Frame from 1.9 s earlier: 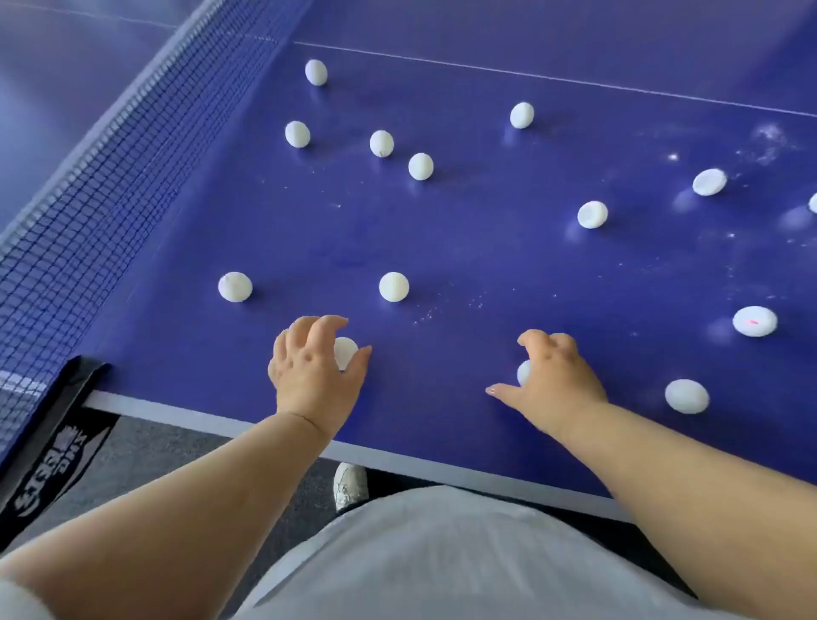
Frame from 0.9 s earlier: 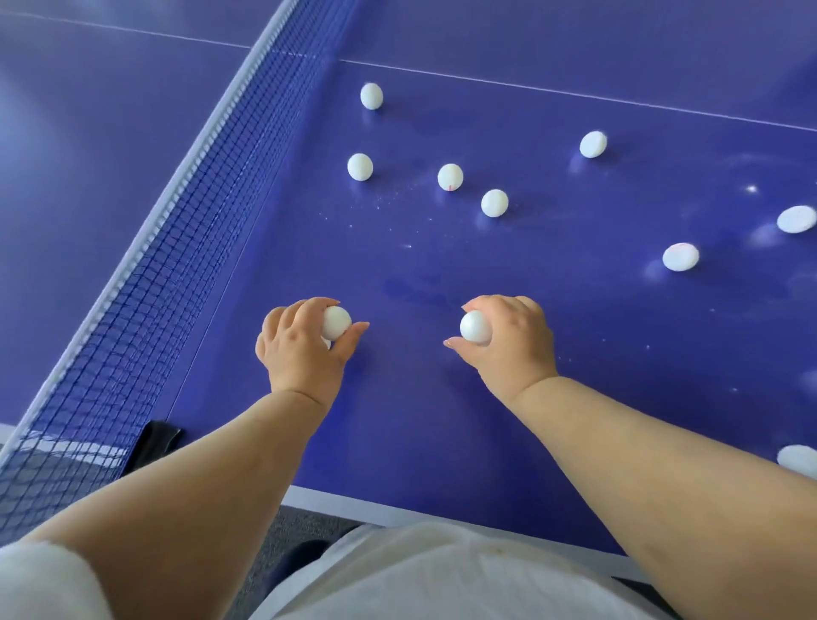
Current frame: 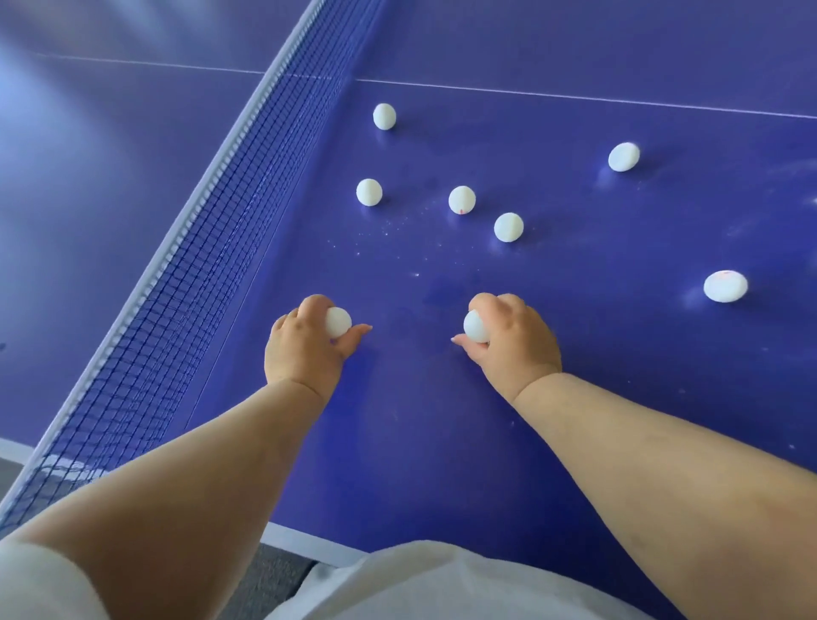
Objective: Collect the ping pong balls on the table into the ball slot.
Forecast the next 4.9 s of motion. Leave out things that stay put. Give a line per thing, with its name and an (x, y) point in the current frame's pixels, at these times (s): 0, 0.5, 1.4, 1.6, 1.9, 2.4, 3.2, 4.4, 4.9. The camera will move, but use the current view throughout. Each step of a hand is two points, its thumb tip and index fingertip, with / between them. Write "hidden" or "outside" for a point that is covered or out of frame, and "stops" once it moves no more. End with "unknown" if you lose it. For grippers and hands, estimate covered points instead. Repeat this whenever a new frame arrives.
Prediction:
white ping pong ball: (336, 322) (356, 160) (370, 178) (411, 210) (562, 276) outside outside outside hidden
white ping pong ball: (477, 326) (506, 214) (530, 218) (569, 239) (743, 338) outside outside outside outside
white ping pong ball: hidden hidden (514, 256) (545, 280) (696, 384) outside outside outside outside
white ping pong ball: (369, 192) (375, 192) (386, 191) (428, 223) (576, 289) outside outside outside outside
white ping pong ball: (508, 228) (509, 228) (509, 227) (540, 248) (694, 342) outside outside outside outside
left hand: (366, 321)/(331, 318) (382, 166)/(354, 156) (394, 191)/(378, 173) (438, 226)/(423, 203) (589, 296)/(574, 267) outside outside outside outside
right hand: (456, 334)/(479, 317) (485, 228)/(506, 208) (504, 224)/(522, 212) (536, 240)/(561, 226) (694, 331)/(731, 320) outside outside outside outside

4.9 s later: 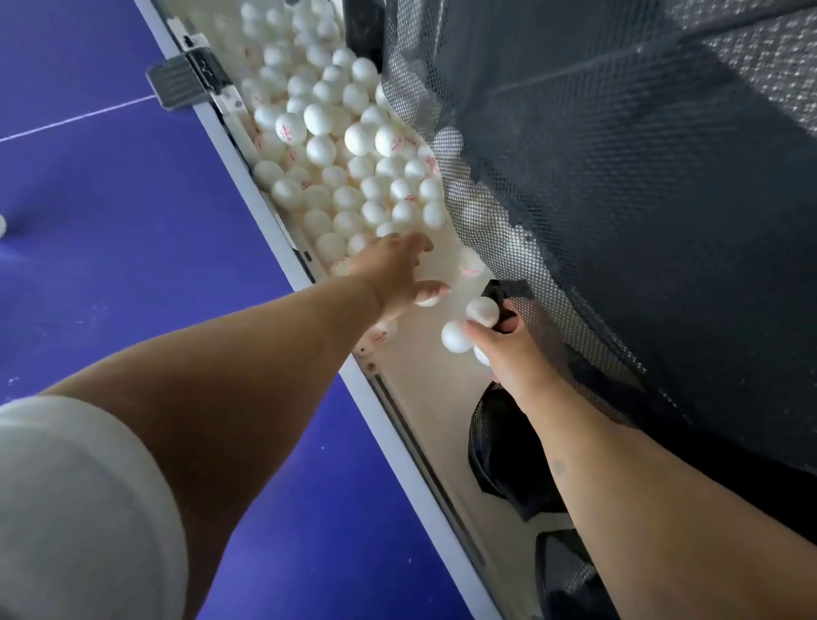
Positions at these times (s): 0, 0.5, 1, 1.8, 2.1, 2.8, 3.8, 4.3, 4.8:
left hand: (447, 282)/(429, 241) (341, 308)/(315, 278) outside outside outside outside outside outside (66, 589)/(59, 541)
right hand: (456, 317)/(464, 317) (434, 339)/(440, 326) outside/(169, 554) outside outside outside outside outside (201, 551)/(263, 510)

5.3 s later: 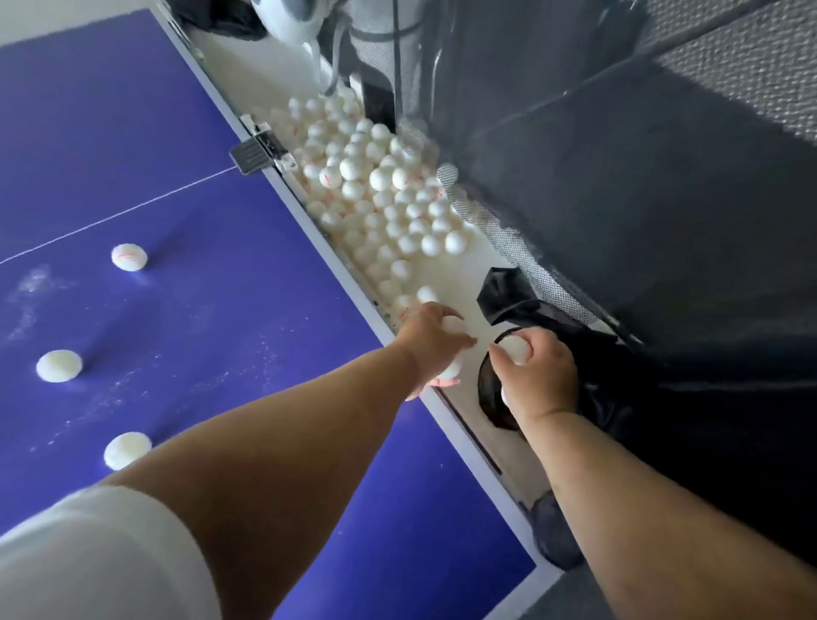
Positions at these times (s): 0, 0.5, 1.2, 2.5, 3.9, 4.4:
white ping pong ball: (507, 395) (506, 415) (505, 456) hidden hidden hidden
white ping pong ball: (513, 350) (521, 354) (511, 367) stops
left hand: (477, 339)/(466, 319) (479, 337)/(471, 313) (175, 437)/(171, 440) outside outside outside
right hand: (493, 343)/(516, 338) (499, 343)/(525, 335) (285, 403)/(298, 386) outside outside outside

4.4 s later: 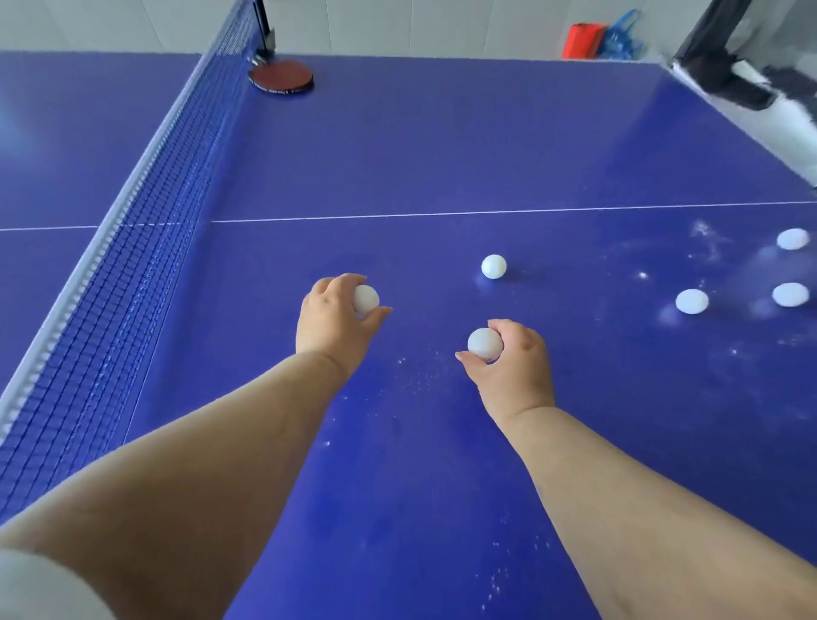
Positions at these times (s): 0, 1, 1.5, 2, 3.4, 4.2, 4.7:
white ping pong ball: (365, 300) (615, 265) (559, 261) (637, 291) outside outside hidden
white ping pong ball: (484, 344) (761, 303) (683, 285) (751, 312) outside outside outside
left hand: (387, 306)/(362, 278) (606, 266)/(574, 259) (554, 268)/(529, 265) (627, 297)/(591, 286) outside outside outside
right hand: (459, 350)/(489, 322) (677, 315)/(698, 296) (635, 296)/(656, 301) (674, 317)/(710, 326) outside outside outside

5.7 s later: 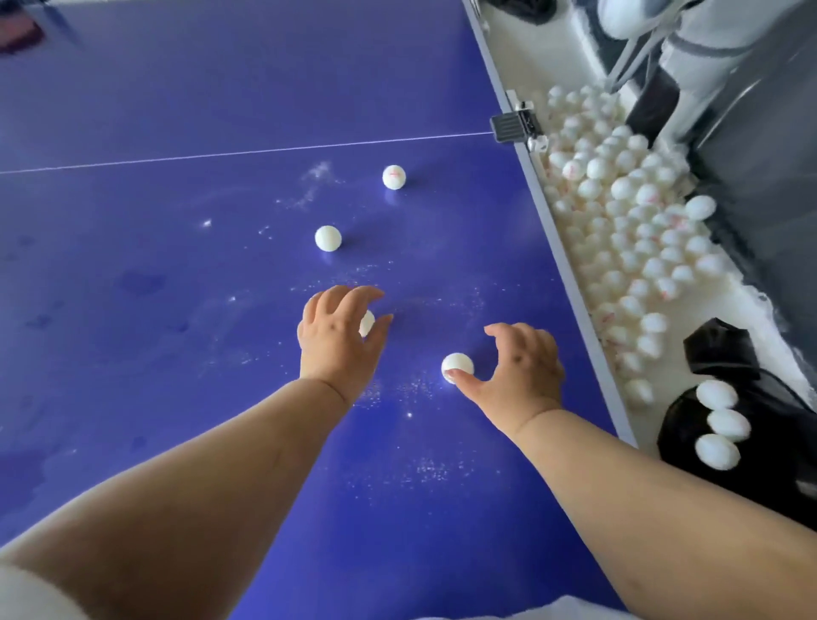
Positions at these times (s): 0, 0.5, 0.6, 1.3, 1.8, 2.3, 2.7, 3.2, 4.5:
white ping pong ball: (365, 323) (368, 322) (369, 321) (331, 211) (348, 207) (348, 218) (476, 238) hidden hidden
white ping pong ball: (457, 368) (449, 365) (445, 362) (406, 212) (378, 177) (407, 211) (550, 246) (770, 341) hidden
left hand: (384, 313)/(376, 296) (379, 332)/(370, 298) (374, 329)/(367, 299) (345, 212)/(328, 198) (360, 210)/(344, 194) (364, 220)/(347, 203) (493, 244)/(483, 218) (708, 319)/(694, 287) (643, 317)/(637, 297)
right hand: (451, 369)/(489, 330) (423, 372)/(447, 341) (421, 370)/(443, 343) (385, 217)/(407, 207) (360, 183)/(379, 175) (387, 219)/(412, 212) (521, 250)/(553, 250) (735, 332)/(744, 331) (683, 330)/(687, 351)

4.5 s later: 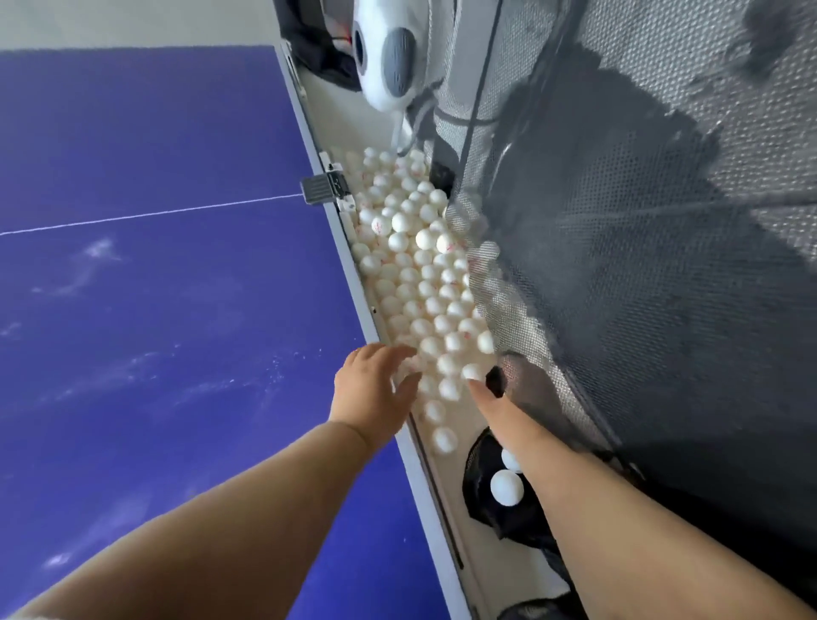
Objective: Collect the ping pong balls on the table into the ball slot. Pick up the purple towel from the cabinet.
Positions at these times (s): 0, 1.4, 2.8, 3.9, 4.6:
left hand: (417, 371)/(413, 352) outside outside outside outside
right hand: (459, 376)/(470, 394) outside outside outside outside

